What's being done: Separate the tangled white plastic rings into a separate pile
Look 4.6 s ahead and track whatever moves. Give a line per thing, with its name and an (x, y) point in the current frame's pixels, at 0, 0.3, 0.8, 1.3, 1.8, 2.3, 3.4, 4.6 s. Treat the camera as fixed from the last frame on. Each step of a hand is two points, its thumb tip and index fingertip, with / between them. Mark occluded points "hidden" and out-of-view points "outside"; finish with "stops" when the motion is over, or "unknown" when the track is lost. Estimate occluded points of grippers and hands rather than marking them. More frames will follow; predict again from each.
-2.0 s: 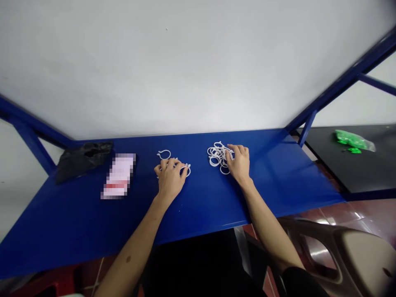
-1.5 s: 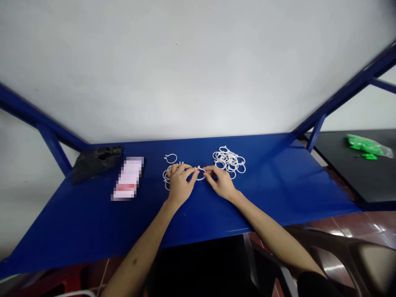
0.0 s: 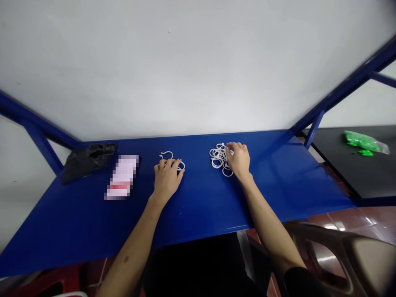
white plastic ring: (180, 165) (182, 162) (199, 169) (196, 170) (195, 175) (227, 155) hidden hidden
white plastic ring: hidden hidden hidden hidden hidden (178, 171) (196, 173) (230, 155)
left hand: (183, 168)/(183, 161) (185, 167)/(182, 156) (201, 175)/(197, 161) (196, 168)/(195, 167) (195, 171)/(196, 173) (176, 167)/(176, 161) (194, 169)/(193, 164) (172, 161)/(171, 159)
right hand: (227, 147)/(226, 147) (226, 149)/(225, 148) (202, 167)/(201, 166) (201, 170)/(200, 168) (200, 175)/(196, 176) (223, 153)/(220, 151) (199, 172)/(197, 169) (229, 153)/(227, 149)

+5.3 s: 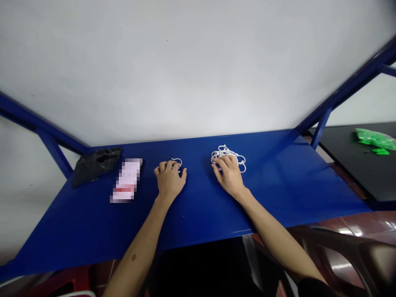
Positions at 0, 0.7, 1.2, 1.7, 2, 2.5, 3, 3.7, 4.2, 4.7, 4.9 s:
white plastic ring: (176, 163) (202, 170) (201, 174) (201, 178) (241, 155) hidden hidden hidden hidden hidden hidden
white plastic ring: hidden hidden hidden hidden hidden hidden (172, 165) (201, 174) (200, 181) (246, 154) (241, 156)
left hand: (184, 168)/(182, 166) (201, 176)/(202, 171) (198, 171)/(198, 171) (196, 176)/(199, 177) (176, 173)/(185, 165) (176, 169)/(180, 168) (170, 162)/(171, 161) (197, 173)/(198, 171) (195, 175)/(197, 180) (168, 171)/(172, 164) (170, 170)/(172, 168)
right hand: (214, 165)/(211, 159) (207, 169)/(206, 167) (204, 172)/(203, 171) (205, 177)/(199, 179) (239, 152)/(234, 152) (224, 163)/(221, 161) (222, 163)/(219, 160) (205, 173)/(205, 172) (203, 179)/(199, 181) (250, 150)/(248, 151) (245, 153)/(244, 153)

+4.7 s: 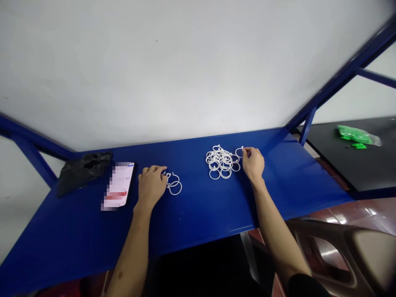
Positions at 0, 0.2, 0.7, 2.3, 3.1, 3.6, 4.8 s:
white plastic ring: (163, 177) (164, 176) (167, 169) hidden (227, 149) stops
white plastic ring: (173, 180) (173, 180) (173, 180) hidden (173, 170) (184, 171) (192, 172)
white plastic ring: (175, 188) (175, 188) (175, 188) (175, 188) (175, 188) (179, 178) hidden
left hand: (162, 173)/(167, 167) (165, 173)/(167, 170) (164, 164)/(165, 160) (182, 172)/(177, 160) (170, 168)/(170, 164) (180, 168)/(177, 166) (180, 168)/(182, 166)
right hand: (243, 148)/(242, 150) (238, 151)/(238, 152) (233, 151)/(234, 149) unknown

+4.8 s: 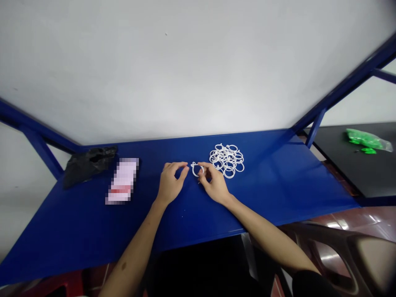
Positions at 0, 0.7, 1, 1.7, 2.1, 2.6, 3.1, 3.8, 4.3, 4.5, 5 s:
white plastic ring: (197, 170) (194, 175) (194, 176) (240, 164) (239, 164) hidden hidden hidden hidden hidden hidden
white plastic ring: hidden (168, 171) (168, 171) (171, 170) (178, 172) (189, 174) (196, 177) (195, 175) (196, 180) (200, 173) (241, 166)
left hand: (185, 166)/(186, 164) (190, 169)/(191, 169) (191, 172)/(192, 174) (168, 169)/(168, 164) (172, 169)/(172, 170) (185, 169)/(185, 172) (192, 172)/(191, 175) (193, 171)/(193, 170) (193, 176)/(195, 181) (195, 172)/(195, 171) (189, 172)/(189, 166)
right hand: (200, 173)/(197, 165) (197, 173)/(195, 170) (197, 176)/(194, 177) (238, 150)/(236, 149) (242, 149)/(241, 147) (219, 159)/(218, 154) (198, 175)/(197, 172) (200, 174)/(198, 171) (200, 178)/(198, 181) (203, 172)/(200, 173) (244, 160)/(243, 161)

